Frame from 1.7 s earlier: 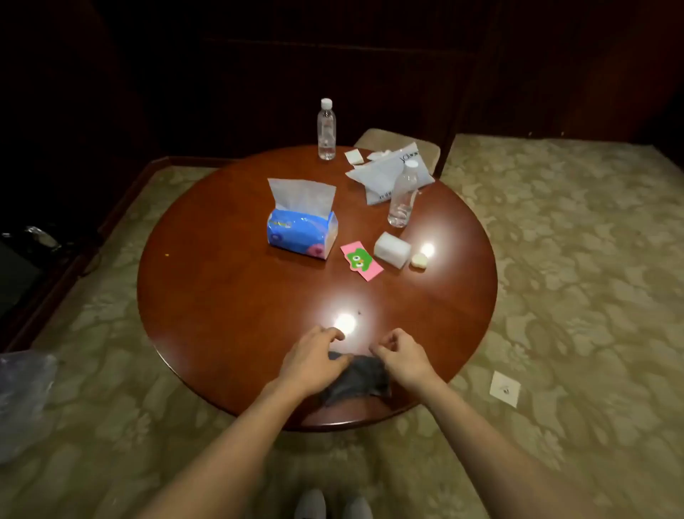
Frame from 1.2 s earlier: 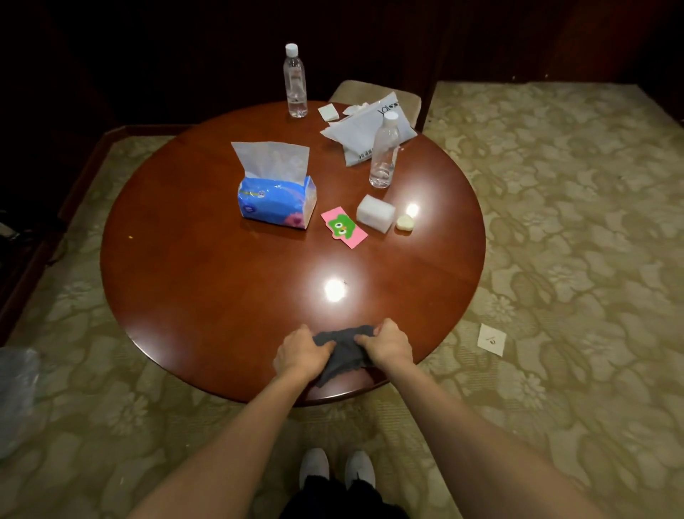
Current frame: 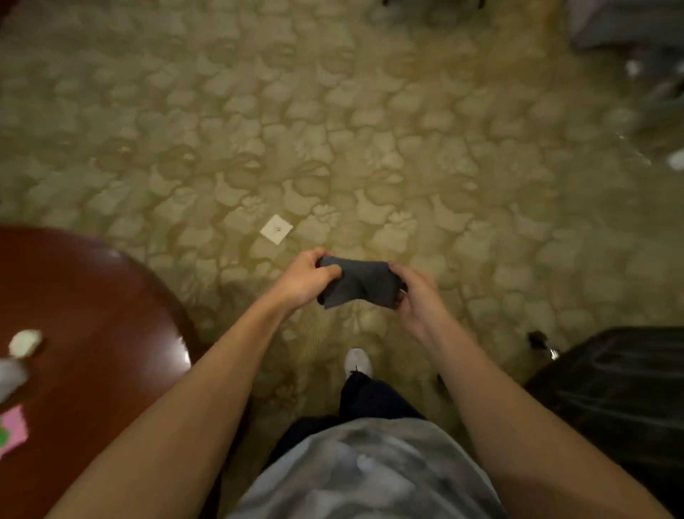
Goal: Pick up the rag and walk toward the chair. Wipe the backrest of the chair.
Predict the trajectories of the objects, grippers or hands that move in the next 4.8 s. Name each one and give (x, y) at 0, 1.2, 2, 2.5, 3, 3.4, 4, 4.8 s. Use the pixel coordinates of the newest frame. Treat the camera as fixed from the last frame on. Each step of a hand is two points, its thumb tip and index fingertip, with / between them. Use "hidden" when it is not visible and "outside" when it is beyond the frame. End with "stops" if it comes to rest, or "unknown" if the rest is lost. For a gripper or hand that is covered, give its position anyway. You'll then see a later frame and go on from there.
dark gray rag: (360, 282) (564, 356) (559, 354) (605, 321) (585, 330) (605, 319) (578, 336) (591, 327)
left hand: (337, 270)/(340, 268) (577, 332)/(591, 335) (597, 347)/(627, 361) (587, 304)/(627, 338) (608, 321)/(614, 330) (620, 309)/(631, 312) (596, 320)/(586, 336) (603, 314)/(612, 313)
right hand: (387, 268)/(387, 270) (568, 360)/(594, 374) (557, 363)/(542, 364) (610, 322)/(646, 336) (582, 334)/(594, 361) (601, 327)/(624, 341) (577, 335)/(604, 346) (583, 325)/(591, 328)

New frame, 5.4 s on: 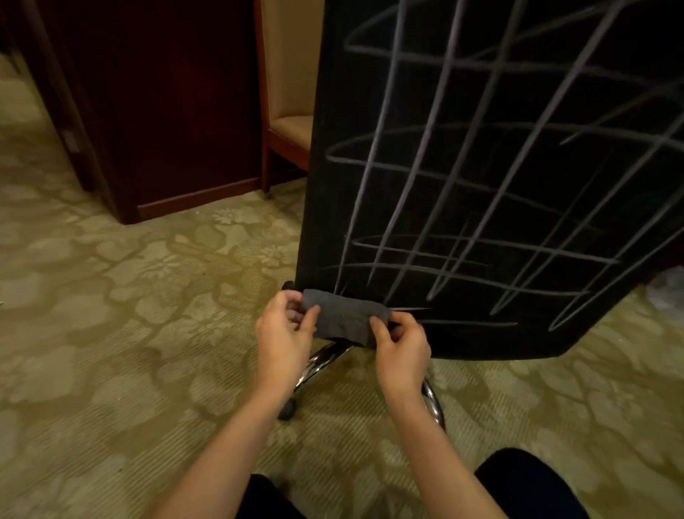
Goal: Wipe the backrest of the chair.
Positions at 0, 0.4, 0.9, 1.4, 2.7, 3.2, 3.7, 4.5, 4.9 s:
dark gray rag: (343, 318) (341, 315) (361, 293) (355, 285) (399, 322) (421, 316) (444, 326) (484, 349) (460, 309)
left hand: (317, 308)/(309, 300) (319, 308)/(313, 304) (341, 293)/(332, 285) (339, 302)/(332, 281) (388, 334)/(385, 321) (409, 326)/(406, 316) (433, 340)/(433, 328) (478, 359)/(476, 347) (445, 323)/(443, 311)
right hand: (376, 317)/(382, 315) (358, 316)/(375, 315) (380, 300)/(398, 288) (365, 304)/(377, 285) (407, 339)/(419, 334) (430, 331)/(441, 327) (451, 342)/(462, 335) (487, 360)/(501, 356) (467, 322)/(476, 318)

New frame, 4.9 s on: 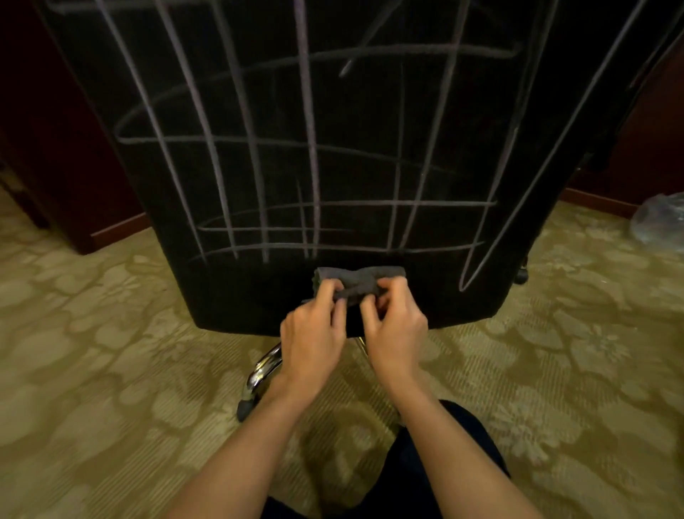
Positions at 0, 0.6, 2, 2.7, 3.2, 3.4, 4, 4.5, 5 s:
dark gray rag: (359, 282) (258, 293) (405, 290) (464, 288) (359, 266) (346, 274) (198, 239) (197, 213) (212, 145)
left hand: (344, 300)/(340, 288) (246, 310)/(243, 299) (391, 309)/(388, 300) (449, 299)/(444, 294) (346, 286)/(339, 275) (332, 293)/(329, 283) (198, 261)/(188, 251) (188, 235)/(176, 219) (190, 172)/(184, 153)
right hand: (370, 295)/(377, 288) (266, 308)/(277, 298) (415, 305)/(427, 297) (469, 297)/(479, 290) (368, 279)/(376, 267) (357, 283)/(365, 273) (209, 250)/(213, 231) (210, 219)/(220, 203) (227, 156)/(243, 133)

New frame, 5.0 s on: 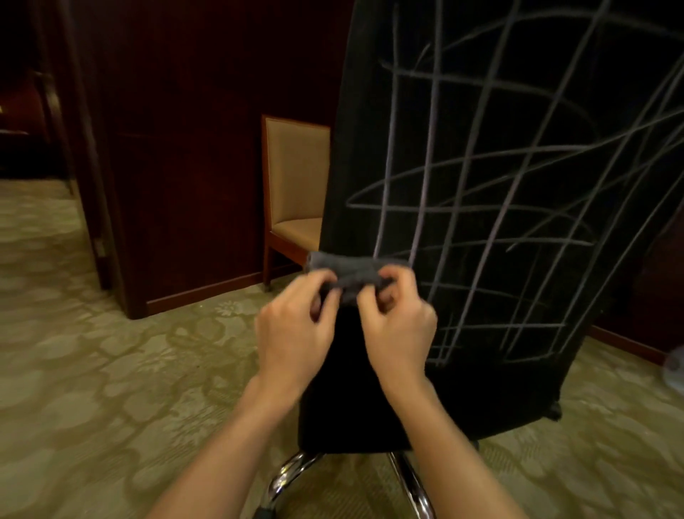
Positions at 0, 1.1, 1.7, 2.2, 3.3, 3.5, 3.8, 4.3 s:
dark gray rag: (354, 275) (343, 135) (324, 134) (325, 283) (343, 311) (356, 261) (364, 372) (359, 348)
left hand: (334, 290)/(332, 277) (322, 157)/(319, 140) (302, 160)/(300, 138) (311, 294)/(313, 283) (328, 318)/(326, 308) (343, 280)/(338, 270) (349, 380)/(344, 372) (343, 359)/(339, 347)
right hand: (365, 284)/(376, 271) (359, 143)/(364, 130) (354, 140)/(351, 132) (347, 291)/(345, 284) (361, 324)/(364, 312) (383, 260)/(383, 248) (383, 380)/(385, 368) (378, 354)/(377, 342)

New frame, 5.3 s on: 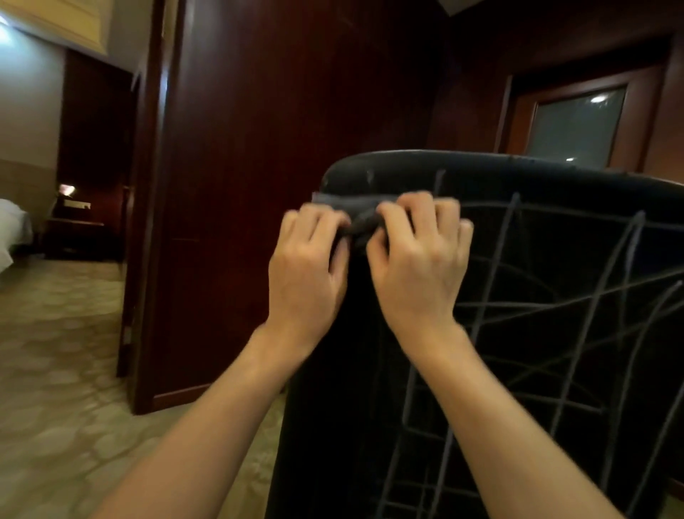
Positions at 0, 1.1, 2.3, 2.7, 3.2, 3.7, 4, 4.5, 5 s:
dark gray rag: (359, 214) (387, 189) (390, 206) (367, 309) (344, 368) (312, 260) (339, 321) (313, 280) (366, 322)
left hand: (337, 241)/(339, 226) (365, 214)/(370, 199) (367, 222)/(370, 210) (346, 324)/(349, 312) (332, 383)/(333, 371) (304, 289)/(304, 276) (329, 343)/(332, 331) (316, 312)/(311, 303) (368, 362)/(363, 345)
right hand: (390, 225)/(389, 215) (418, 201)/(418, 192) (420, 208)/(419, 202) (391, 315)/(391, 308) (366, 370)/(366, 367) (327, 263)/(328, 257) (360, 324)/(359, 322) (323, 289)/(324, 281) (383, 327)/(380, 322)

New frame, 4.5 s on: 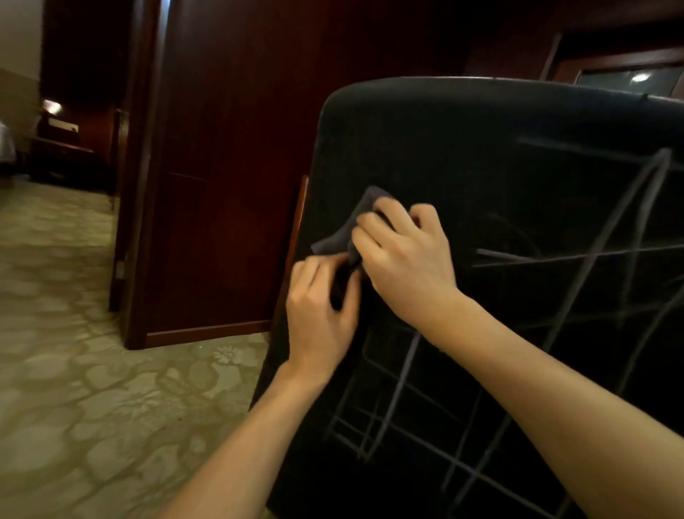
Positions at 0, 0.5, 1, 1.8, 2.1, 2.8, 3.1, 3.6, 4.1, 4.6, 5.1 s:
dark gray rag: (351, 234) (410, 290) (497, 251) (447, 333) (417, 386) (393, 387) (376, 441) (418, 455) (418, 295) (410, 323) (394, 358)
left hand: (350, 272)/(345, 260) (405, 334)/(402, 315) (454, 268)/(463, 254) (417, 350)/(423, 326) (395, 401)/(398, 382) (368, 399)/(372, 383) (353, 457)/(356, 440) (398, 470)/(404, 454) (386, 313)/(392, 293) (380, 340)/(387, 324) (373, 387)/(377, 366)
right hand: (362, 246)/(364, 237) (432, 297)/(427, 291) (534, 268)/(531, 246) (471, 354)/(469, 335) (441, 406)/(438, 390) (417, 409)/(416, 392) (399, 455)/(397, 442) (445, 468)/(440, 456) (446, 311)/(444, 294) (438, 346)/(433, 330) (417, 369)/(412, 365)

